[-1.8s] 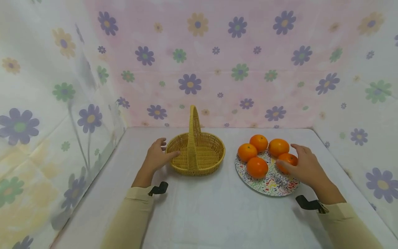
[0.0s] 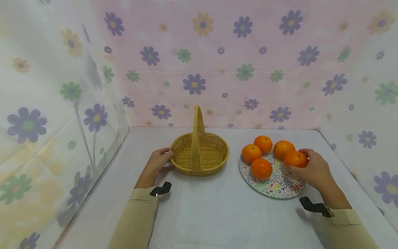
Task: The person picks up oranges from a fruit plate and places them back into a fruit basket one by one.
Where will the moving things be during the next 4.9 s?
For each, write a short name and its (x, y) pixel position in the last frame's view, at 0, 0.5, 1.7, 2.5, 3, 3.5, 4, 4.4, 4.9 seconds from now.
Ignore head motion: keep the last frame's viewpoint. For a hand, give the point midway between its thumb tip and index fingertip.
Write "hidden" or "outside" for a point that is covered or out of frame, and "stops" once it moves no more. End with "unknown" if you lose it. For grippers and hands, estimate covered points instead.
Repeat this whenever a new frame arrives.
deep orange mandarin: (295, 160) (290, 154) (255, 137) (233, 141) (222, 148) (217, 153) (213, 156) stops
right hand: (289, 159) (284, 152) (249, 134) (228, 139) (218, 146) (212, 151) (208, 155) stops

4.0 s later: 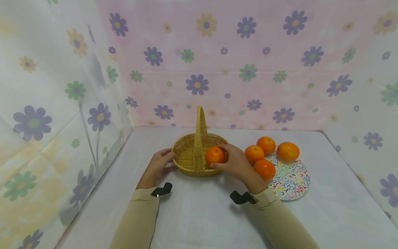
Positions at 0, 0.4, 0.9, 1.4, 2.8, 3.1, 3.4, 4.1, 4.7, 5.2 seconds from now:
right hand: (210, 155) (209, 155) (209, 156) (209, 157) (213, 152) (218, 149) (225, 146) (240, 142) (247, 145) (247, 149)

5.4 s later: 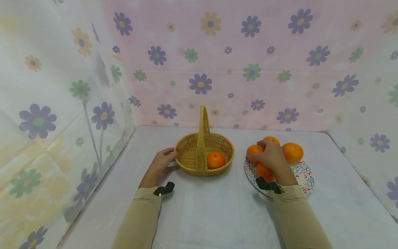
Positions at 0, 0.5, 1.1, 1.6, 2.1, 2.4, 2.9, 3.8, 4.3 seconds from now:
orange mandarin: (256, 154) (255, 154) (256, 151) (253, 147) (249, 145) (245, 144) (238, 145) (231, 145) (227, 148)
right hand: (249, 150) (250, 151) (250, 147) (248, 144) (244, 142) (240, 142) (233, 143) (226, 144) (222, 145)

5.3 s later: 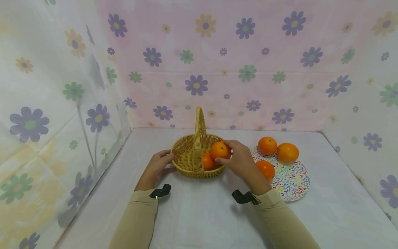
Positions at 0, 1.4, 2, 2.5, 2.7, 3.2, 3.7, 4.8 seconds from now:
deep orange mandarin: (206, 162) (194, 162) (189, 161) (187, 161) stops
orange mandarin: (220, 151) (213, 158) (209, 160) stops
right hand: (215, 150) (208, 157) (203, 160) (203, 160) (202, 160) (202, 160) (202, 161) (209, 155)

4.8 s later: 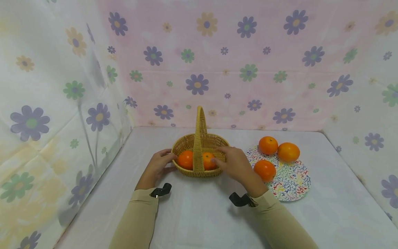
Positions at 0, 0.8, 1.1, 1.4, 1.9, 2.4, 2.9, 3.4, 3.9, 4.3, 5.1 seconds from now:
large yellowish orange mandarin: (289, 152) (289, 152) (289, 152) (289, 152) (289, 152) (289, 152) (289, 152) (288, 152) (289, 152) (290, 151) (289, 142)
right hand: (209, 155) (227, 144) (236, 140) (246, 137) (260, 135) (271, 136) (279, 142) (279, 147) (282, 150) (284, 150) (284, 139)

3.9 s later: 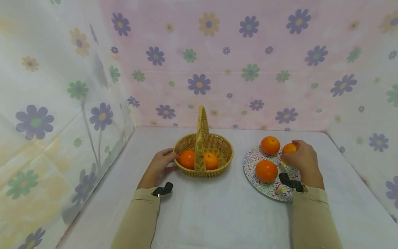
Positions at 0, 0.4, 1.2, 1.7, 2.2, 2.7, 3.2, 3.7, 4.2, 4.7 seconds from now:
large yellowish orange mandarin: (291, 152) (292, 151) (291, 142) (285, 137) (274, 135) (262, 136) (253, 138) (242, 142) (234, 146) (228, 148)
right hand: (284, 150) (286, 150) (287, 139) (282, 134) (271, 131) (258, 133) (250, 136) (239, 141) (231, 145) (225, 148)

